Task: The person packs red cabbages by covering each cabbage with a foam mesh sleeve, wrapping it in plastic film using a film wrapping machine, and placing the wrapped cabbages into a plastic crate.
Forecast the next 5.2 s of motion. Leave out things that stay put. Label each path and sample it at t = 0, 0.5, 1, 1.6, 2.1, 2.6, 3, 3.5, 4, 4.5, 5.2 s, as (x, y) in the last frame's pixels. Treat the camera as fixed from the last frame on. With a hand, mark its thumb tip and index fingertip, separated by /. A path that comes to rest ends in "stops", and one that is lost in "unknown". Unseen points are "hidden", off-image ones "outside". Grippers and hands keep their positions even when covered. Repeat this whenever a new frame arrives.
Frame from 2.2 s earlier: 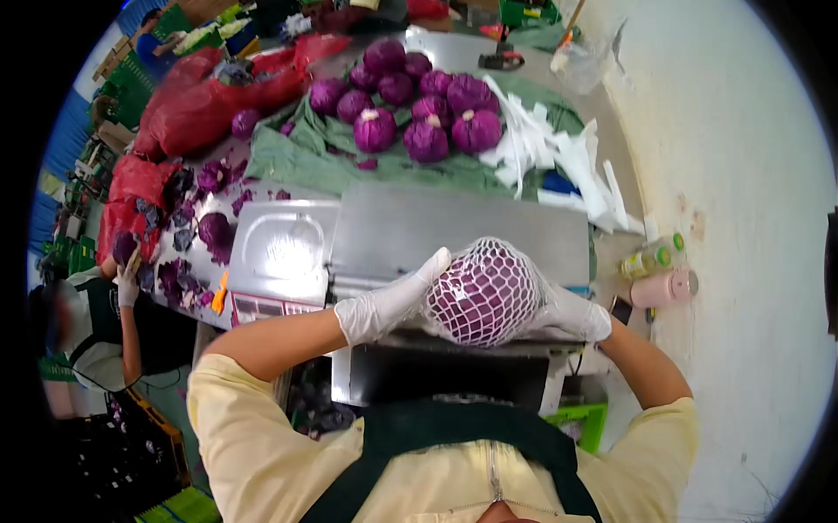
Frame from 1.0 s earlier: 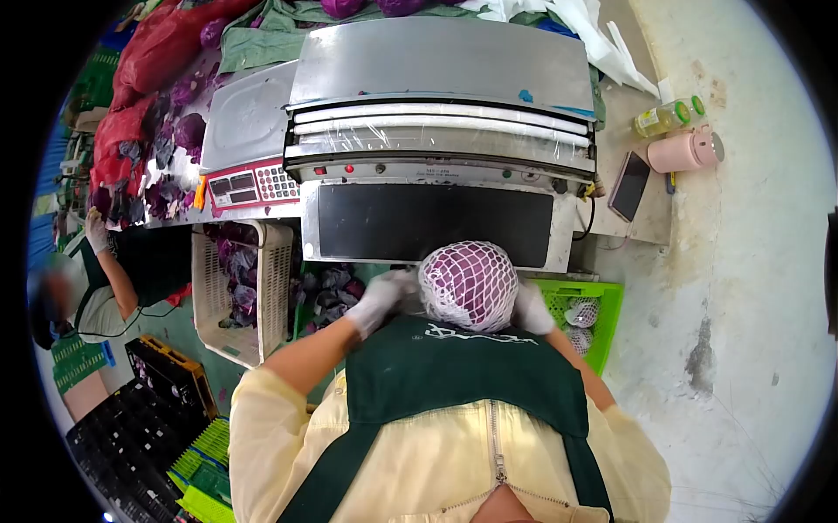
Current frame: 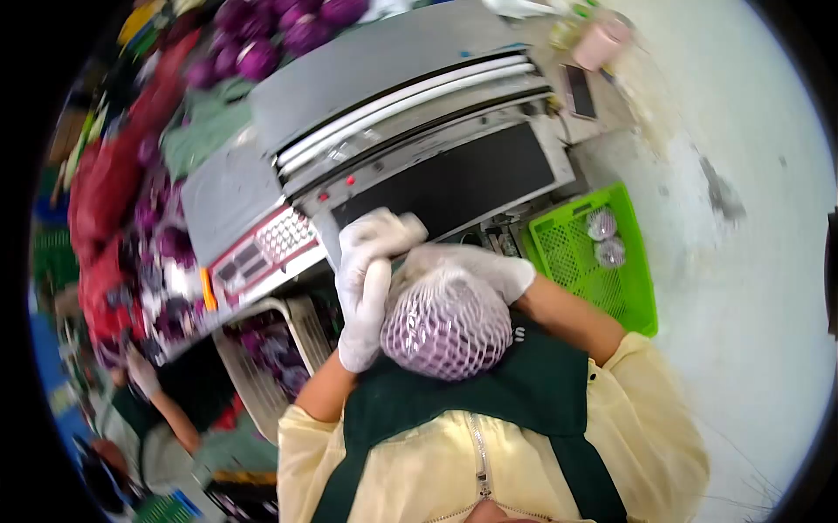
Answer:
red cabbage in foam mesh and film: (445, 324) (600, 284) (631, 286) (650, 262) hidden hidden hidden hidden hidden hidden hidden
red cabbage: (258, 59) (258, 59) (258, 59) (258, 59) (258, 59) (257, 54) (234, 74) (213, 172) (209, 178) (210, 186) (210, 186)
white foam mesh sleeve: hidden hidden hidden hidden hidden hidden hidden hidden outside (376, 136) (457, 180)
left hand: (405, 268)/(417, 243) (556, 225)/(553, 234) (595, 255)/(580, 264) (596, 234)/(588, 233) (276, 121)/(267, 102) (270, 41)/(231, 58) (220, 64)/(222, 71) (217, 165)/(187, 169) (215, 175)/(174, 191) (258, 155)/(268, 140) (318, 170)/(308, 162)
right hand: (422, 271)/(410, 275) (603, 266)/(578, 248) (636, 302)/(620, 291) (631, 222)/(631, 218) (566, 139)/(558, 150) (569, 145)/(563, 162) (570, 144)/(566, 154) outside outside (354, 130)/(354, 128) (328, 167)/(306, 153)

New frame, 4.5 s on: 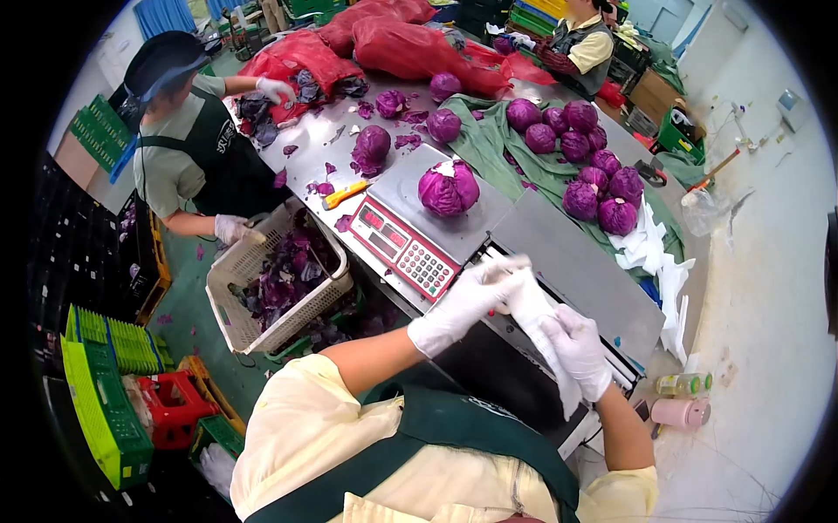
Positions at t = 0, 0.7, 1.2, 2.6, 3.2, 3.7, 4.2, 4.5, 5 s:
red cabbage: (448, 188) (448, 188) (448, 188) (506, 366) (609, 290) (601, 297) (596, 290) (596, 290) (606, 276)
white foam mesh sleeve: (543, 333) (535, 399) (460, 272) (504, 369) (609, 290) (601, 295) (597, 288) (597, 288) (605, 277)
clear plastic film: hidden hidden hidden hidden hidden hidden (556, 332) (579, 330) (610, 285)
left hand: (513, 266)/(520, 261) (510, 311)/(512, 299) (432, 236)/(434, 236) (471, 272)/(497, 261) (619, 288)/(626, 251) (617, 287)/(619, 263) (503, 277)/(532, 279) (531, 283)/(535, 280) (603, 285)/(626, 248)
right hand: (546, 323)/(545, 319) (518, 321)/(518, 295) (495, 229)/(492, 225) (547, 345)/(523, 338) (647, 273)/(633, 264) (637, 282)/(623, 272) (624, 386)/(623, 369) (630, 374)/(630, 376) (617, 298)/(636, 260)

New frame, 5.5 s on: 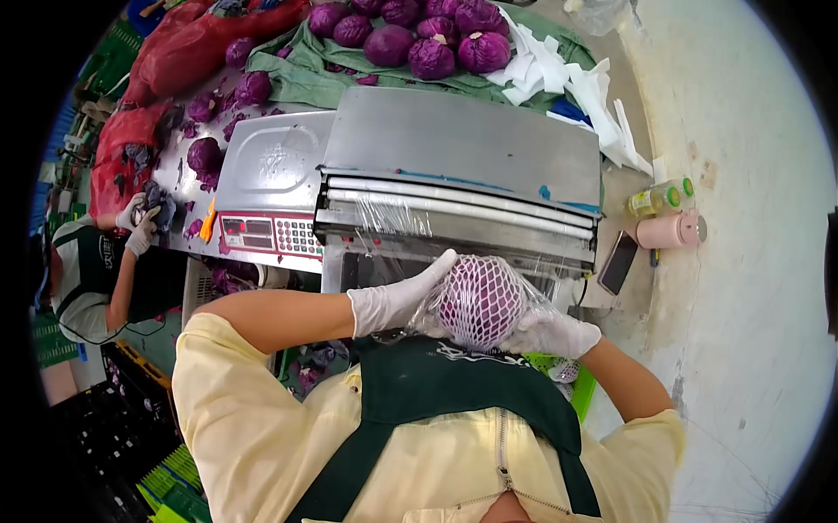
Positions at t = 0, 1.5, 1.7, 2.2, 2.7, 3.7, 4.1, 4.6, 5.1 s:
red cabbage: (481, 302) (413, 413) (411, 391) (522, 440) (540, 443) hidden hidden hidden hidden
red cabbage: (388, 46) (388, 46) (388, 46) hidden hidden (376, 72) (348, 61) (248, 147) (255, 156)
white foam mesh sleeve: (481, 302) (413, 413) (411, 391) (522, 440) (540, 443) hidden hidden hidden hidden
clear plastic film: (478, 298) (402, 422) (410, 400) (527, 444) (544, 443) hidden hidden hidden hidden
left hand: (453, 252)/(475, 285) (387, 346)/(437, 343) (367, 332)/(422, 352) (510, 408)/(502, 403) (526, 398)/(513, 396) (384, 63)/(364, 39) (341, 42)/(347, 45) (244, 124)/(240, 123) (240, 149)/(220, 142)
right hand: (522, 327)/(492, 320) (423, 361)/(396, 359) (435, 409)/(449, 357) (547, 456)/(538, 437) (551, 440)/(550, 454) (576, 318)/(573, 318) (571, 314)/(562, 315) (598, 299)/(601, 292) (629, 165)/(628, 155)

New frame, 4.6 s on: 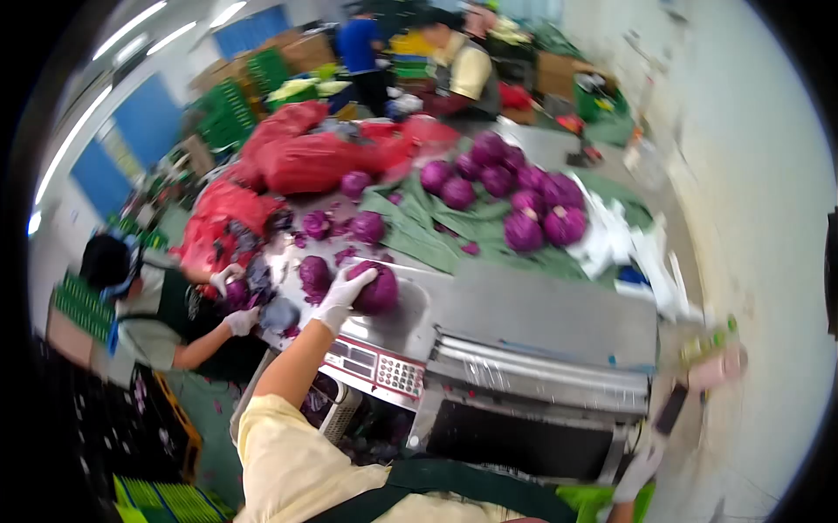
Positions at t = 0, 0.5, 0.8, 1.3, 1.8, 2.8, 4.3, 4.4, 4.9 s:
red cabbage: (372, 288) (375, 297) (376, 295) (375, 297) (375, 297) (375, 297) (570, 371) (575, 337) (572, 327)
white foam mesh sleeve: hidden (686, 306) (671, 276) (517, 391) (485, 483) (349, 285) (571, 376) (576, 341) (573, 325)
left hand: (374, 268)/(365, 263) (364, 287)/(343, 272) (342, 306)/(328, 298) (516, 379)/(505, 348) (459, 392)/(457, 389) (325, 278)/(324, 275) (524, 346)/(524, 316) (552, 310)/(555, 297) (553, 283)/(565, 298)
right hand: (649, 441)/(652, 435) (679, 320)/(679, 312) (666, 293)/(663, 275) (539, 377)/(544, 365) (463, 402)/(461, 371) (385, 289)/(399, 295) (615, 340)/(574, 335) (612, 310)/(579, 313) (600, 297)/(580, 300)

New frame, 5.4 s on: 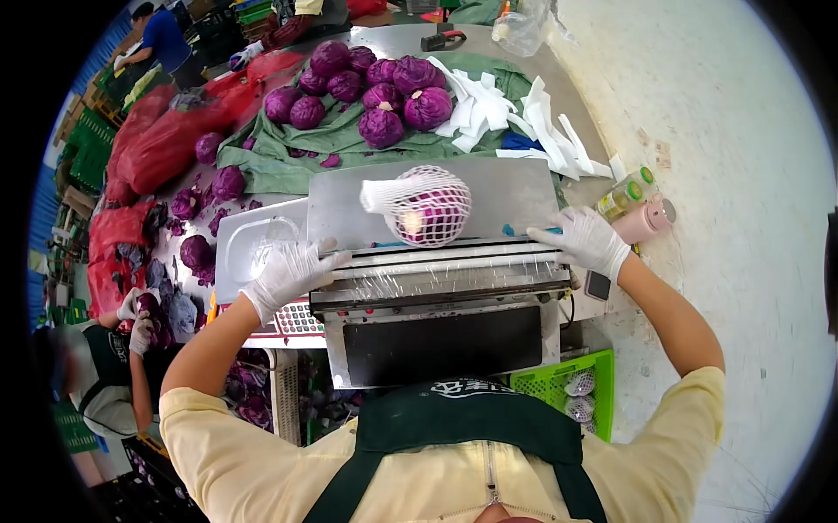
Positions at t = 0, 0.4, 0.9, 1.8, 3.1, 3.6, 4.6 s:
red cabbage: (429, 207) (429, 207) (417, 196) (468, 349) (416, 478) (527, 444) hidden
white foam mesh sleeve: (422, 205) (422, 205) (421, 198) (467, 347) (417, 472) (522, 440) hidden
clear plastic film: (439, 278) (433, 287) (424, 211) (464, 349) (417, 471) (524, 442) hidden
left hand: (338, 266)/(351, 246) (345, 293)/(355, 293) (405, 232)/(389, 161) (402, 375)/(402, 372) (377, 414)/(415, 400) (533, 443)/(535, 419) (448, 356)/(446, 321)
right hand: (552, 251)/(533, 228) (527, 271)/(532, 274) (449, 198)/(424, 151) (536, 366)/(523, 365) (404, 435)/(389, 432) (569, 449)/(550, 423) (579, 334)/(587, 324)

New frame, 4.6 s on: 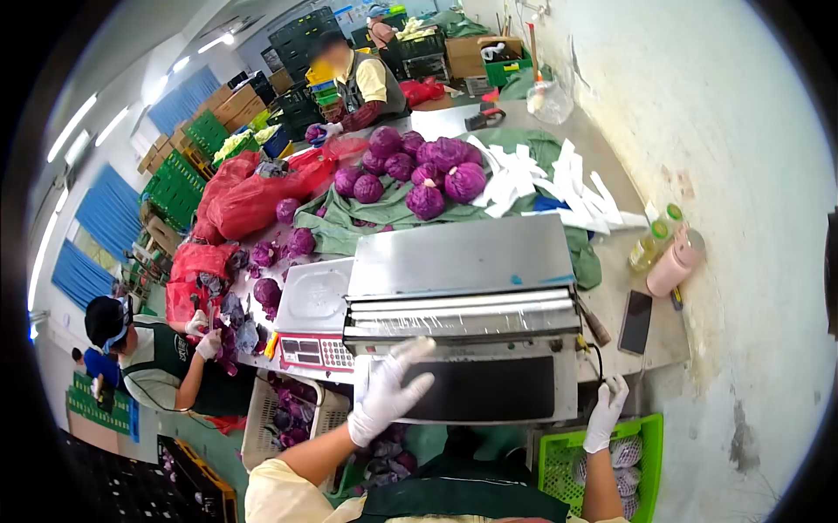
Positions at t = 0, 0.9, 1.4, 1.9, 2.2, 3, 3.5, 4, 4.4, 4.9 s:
red cabbage: (465, 182) (481, 182) (489, 190) (485, 207) (480, 207) (317, 236) (306, 297) (310, 293) (297, 287) (297, 287)
white foam mesh sleeve: hidden (557, 219) (557, 219) (557, 219) (557, 219) (557, 219) (555, 219) (558, 218) (486, 148) (455, 355)
left hand: (431, 379)/(430, 345) (489, 180)/(465, 164) (497, 188)/(481, 166) (498, 194)/(466, 186) (489, 192)/(467, 187) (303, 224)/(317, 224) (276, 284)/(298, 295) (282, 284)/(292, 291) (292, 301)/(291, 294) (390, 298)/(394, 288)
right hand: (604, 388)/(614, 377) (575, 370)/(577, 367) (576, 371)/(576, 368) (577, 368)/(577, 366) (576, 369)/(577, 367) (606, 311)/(611, 303) (548, 218)/(542, 210) (549, 221)/(550, 220) (489, 156)/(494, 155) (419, 310)/(418, 319)

